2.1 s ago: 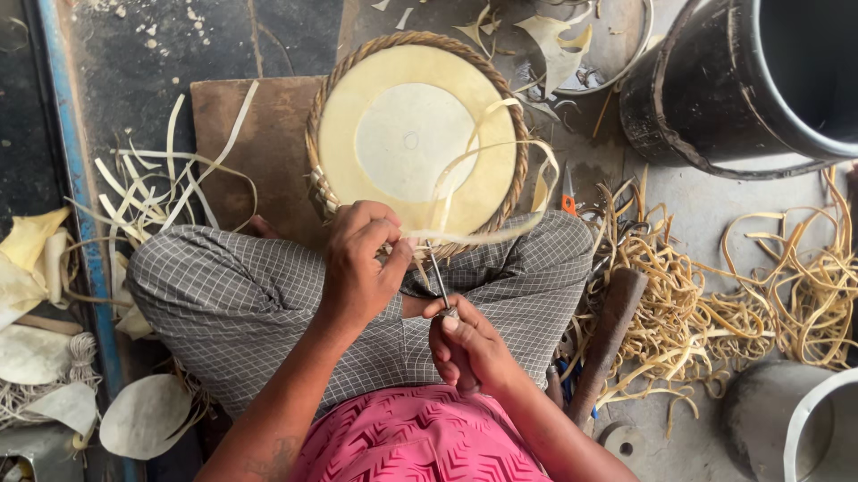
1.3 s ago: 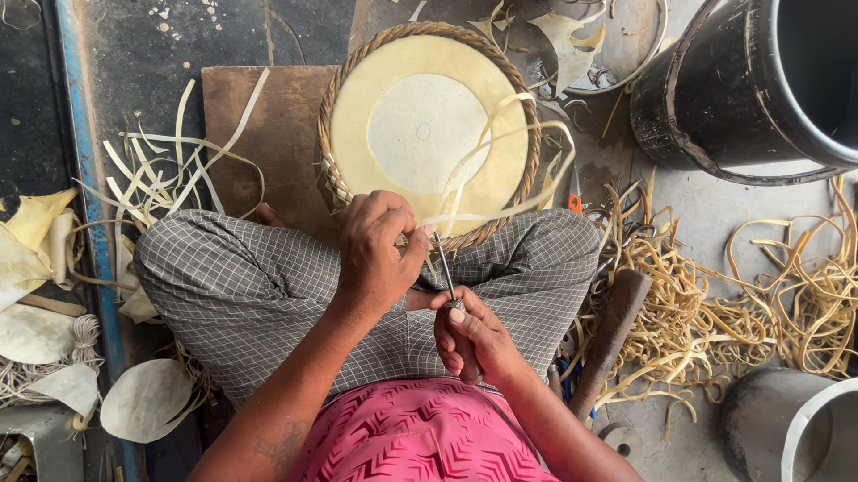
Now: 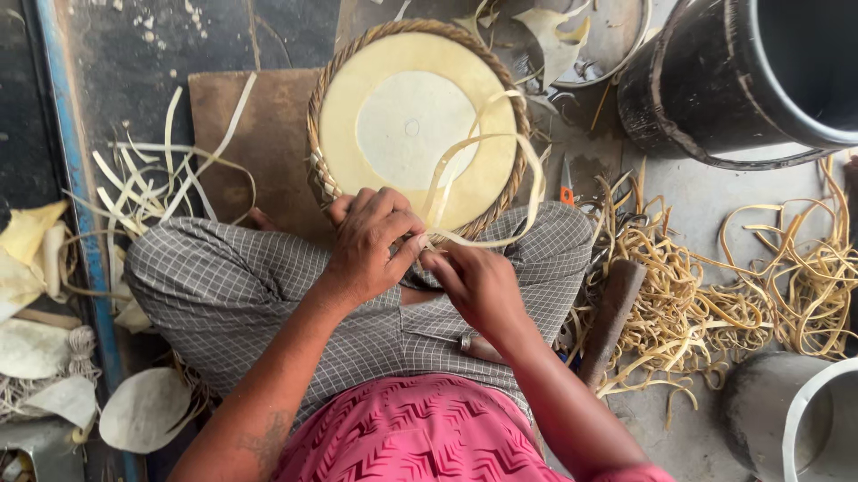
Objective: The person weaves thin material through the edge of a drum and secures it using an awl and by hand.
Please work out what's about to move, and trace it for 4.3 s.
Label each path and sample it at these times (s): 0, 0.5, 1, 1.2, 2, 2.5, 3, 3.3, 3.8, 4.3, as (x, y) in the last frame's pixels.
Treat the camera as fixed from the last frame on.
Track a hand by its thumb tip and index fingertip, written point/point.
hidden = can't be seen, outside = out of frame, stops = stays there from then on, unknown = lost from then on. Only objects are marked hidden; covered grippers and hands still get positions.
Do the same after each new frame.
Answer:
laced drum with cream head and braided rim: (418, 135) (419, 136) (421, 127) (419, 123) (429, 121) (411, 123) (407, 119) (403, 121) (402, 120) (408, 113)
wooden-handled awl: (476, 347) (476, 347) (476, 347) (476, 347) (490, 346) (547, 194) (492, 180) (509, 219) (500, 291) (450, 293)
thin pale rawhide strip: (534, 201) (493, 290) (467, 283) (443, 273) (477, 263) stops
left hand: (424, 238)/(419, 233) (414, 255)/(417, 227) (421, 254)/(417, 233) (421, 250)/(414, 234) (404, 229)/(395, 214) (427, 245)/(419, 229) (429, 236)/(421, 226) (426, 238)/(418, 227) (427, 244)/(418, 225) (461, 185)/(436, 153)
right hand: (431, 258)/(442, 261) (587, 359)/(582, 342) (489, 284)/(490, 305) (441, 272)/(443, 293) (511, 363)/(503, 324) (607, 166)/(625, 131) (506, 147)/(552, 130) (524, 225)/(511, 193) (507, 306)/(506, 263) (452, 301)/(452, 262)

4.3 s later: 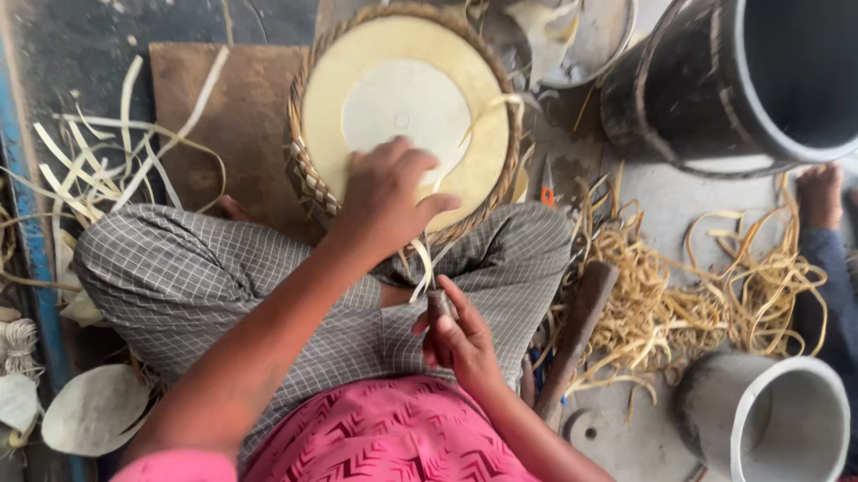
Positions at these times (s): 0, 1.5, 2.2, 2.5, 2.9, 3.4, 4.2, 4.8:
laced drum with cream head and braided rim: (406, 131) (424, 162) (424, 162) (425, 147) (419, 140) (414, 144) (417, 148) (420, 160)
wooden-handled awl: (437, 311) (439, 343) (439, 343) (430, 313) (430, 313) (424, 319) (418, 303) (463, 363)
thin pale rawhide strip: (469, 134) (451, 178) (448, 179) (452, 156) (508, 239) (515, 248) (531, 158) (496, 178)
left hand: (455, 205)/(431, 171) (479, 288)/(460, 283) (417, 250)/(405, 255) (397, 232)/(378, 232) (407, 231)/(390, 236) (406, 237)/(398, 236) (416, 243)/(405, 239) (415, 245)/(409, 231)
right hand: (440, 320)/(441, 279) (482, 305)/(481, 294) (461, 293)/(456, 297) (414, 329)/(422, 290) (420, 314)/(405, 295) (410, 318)/(406, 306) (416, 318)/(409, 292) (457, 287)/(457, 288)

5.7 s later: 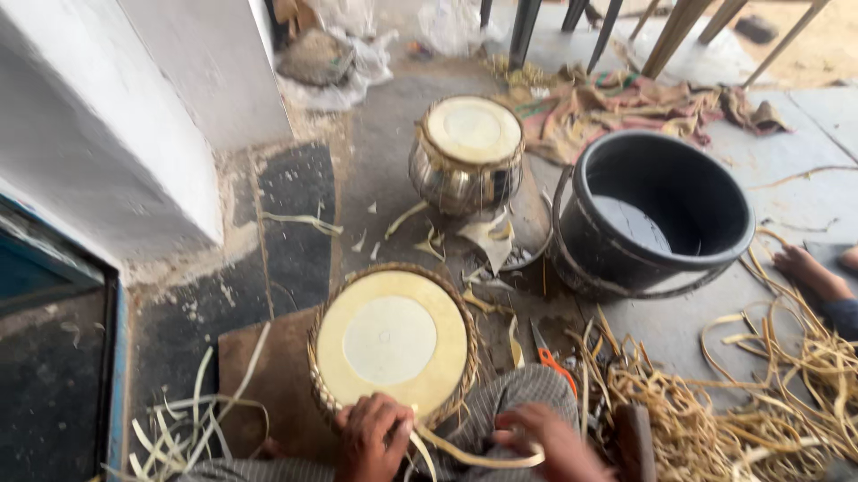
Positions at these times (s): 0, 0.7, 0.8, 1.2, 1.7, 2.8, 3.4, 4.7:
laced drum with cream head and braided rim: (394, 351) (397, 353) (395, 353) (399, 356) (393, 342) (389, 359) (383, 354) (380, 337)
wooden-handled awl: outside outside outside outside outside hidden (481, 381) (448, 368)
thin pale rawhide strip: (483, 459) (505, 444) (511, 444) (503, 423) (510, 428) (394, 309) stops
left hand: (409, 423)/(406, 416) (417, 441)/(409, 418) (419, 443)/(412, 420) (414, 449)/(415, 426) (410, 436)/(414, 424) (404, 408)/(402, 387) (403, 358)/(395, 360) (408, 328)/(382, 313)
right hand: (503, 445)/(495, 421) (444, 456)/(453, 459) (456, 457)/(464, 463) (450, 438)/(456, 459) (466, 435)/(468, 448) (610, 418)/(592, 376) (495, 405)/(477, 368) (452, 388)/(444, 357)

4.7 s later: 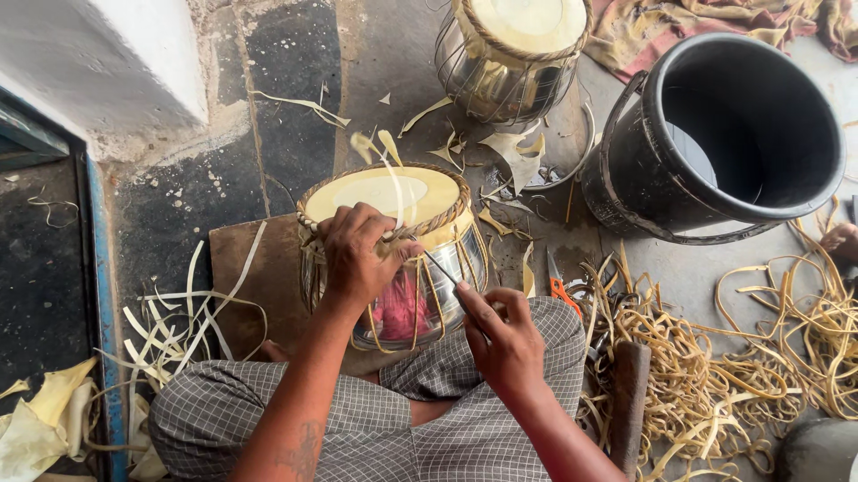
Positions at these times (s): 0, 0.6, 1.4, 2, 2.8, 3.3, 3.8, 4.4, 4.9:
laced drum with cream head and braided rim: (390, 252) (390, 251) (401, 273) (409, 274) (403, 277) (404, 285) (406, 274) (401, 257) (407, 270)
wooden-handled awl: (466, 297) (450, 293) (440, 345) (449, 358) stops
thin pale rawhide strip: (413, 208) (413, 208) (413, 208) (471, 334) (412, 286) (392, 307) (401, 308) (372, 281) (437, 240)
left hand: (424, 246)/(395, 226) (430, 240)/(399, 226) (422, 292)/(421, 287) (434, 309)/(439, 302) (424, 292)/(423, 286) (400, 295)/(420, 291) (412, 296)/(423, 296) (402, 283)/(404, 294) (442, 302)/(439, 281)
right hand: (465, 316)/(462, 284) (455, 309)/(463, 271) (440, 374)/(450, 328) (489, 352)/(482, 369) (433, 279)/(431, 278) (441, 223)/(440, 201) (431, 321)/(438, 297) (438, 338)/(439, 327) (435, 313)/(432, 297)

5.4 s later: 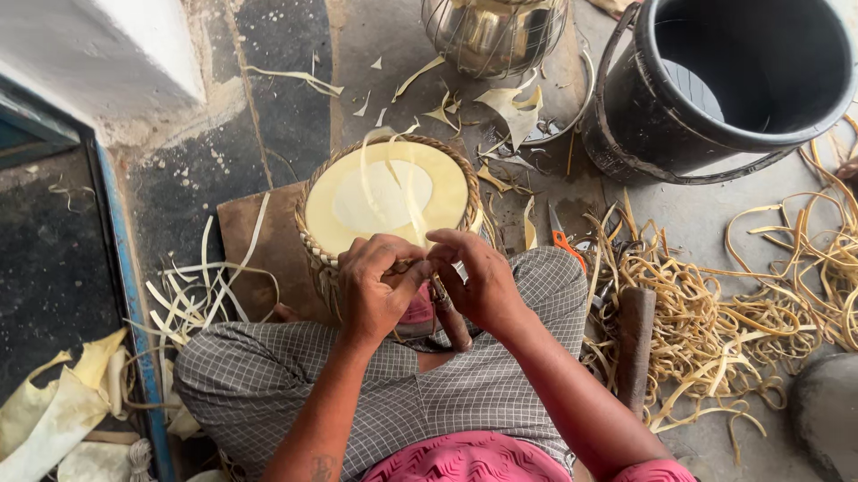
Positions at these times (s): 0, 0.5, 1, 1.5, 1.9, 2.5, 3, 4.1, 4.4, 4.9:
wooden-handled awl: (448, 313) (448, 313) (448, 313) (448, 313) (448, 313) (435, 296) (454, 294) (495, 397) stops
thin pale rawhide strip: (416, 208) (408, 211) (392, 210) (396, 213) (401, 207) (401, 190) (382, 160) (467, 356) (429, 313) (466, 308)
left hand: (431, 264)/(421, 257) (423, 259)/(410, 255) (406, 253)/(394, 254) (413, 259)/(403, 261) (418, 256)/(408, 256) (421, 232)/(402, 239) (387, 195)/(376, 185) (411, 266)/(404, 259) (413, 270)/(404, 251) (424, 271)/(430, 263)
right hand: (434, 263)/(435, 234) (427, 265)/(437, 225) (438, 259)/(445, 219) (435, 259)/(438, 222) (430, 260)/(434, 223) (436, 321)/(446, 281) (468, 331)/(460, 287) (495, 373)/(497, 351) (424, 285)/(433, 278) (475, 327)/(490, 328)

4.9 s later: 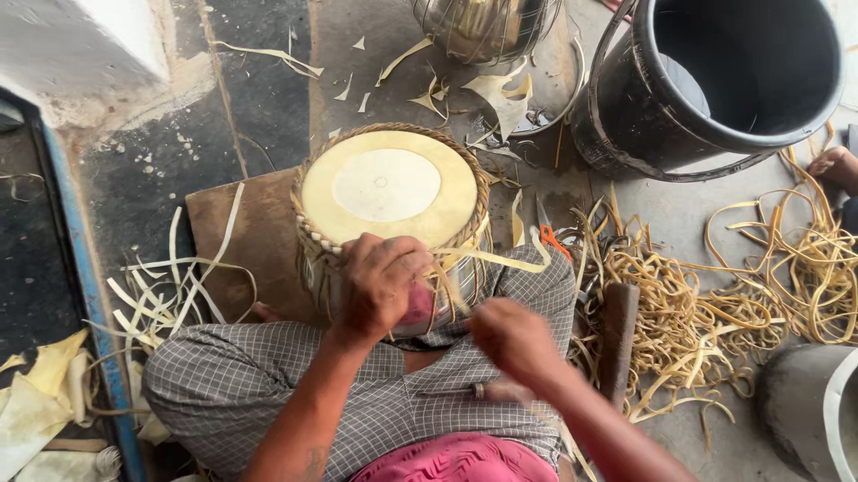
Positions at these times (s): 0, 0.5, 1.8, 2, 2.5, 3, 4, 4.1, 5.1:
laced drum with cream head and braided rim: (391, 221) (384, 234) (379, 228) (377, 226) (383, 222) (381, 237) (387, 242) stops
wooden-handled awl: (491, 391) (487, 406) (473, 287) (477, 288) (447, 309) (465, 345) stops
thin pale rawhide strip: (459, 303) (457, 325) (497, 282) (500, 284) (496, 291) (495, 360) (463, 394) stops
thin pale rawhide strip: (503, 260) (503, 260) (503, 260) (503, 260) (503, 260) (465, 242) (384, 204) (390, 212) (373, 218)
left hand: (420, 267)/(427, 259) (404, 221)/(388, 222) (430, 239)/(391, 228) (429, 242)/(397, 235) (416, 247)/(404, 245) (419, 274)/(427, 266) (404, 263)/(399, 260) (406, 268)/(403, 255) (429, 278)/(421, 274)
right hand: (469, 323)/(484, 324) (494, 417)/(488, 390) (471, 310)/(467, 262) (476, 317)/(470, 266) (461, 305)/(436, 279) (538, 397)/(519, 387) (478, 259)/(471, 259) (427, 258)/(424, 256) (435, 279)/(432, 254)

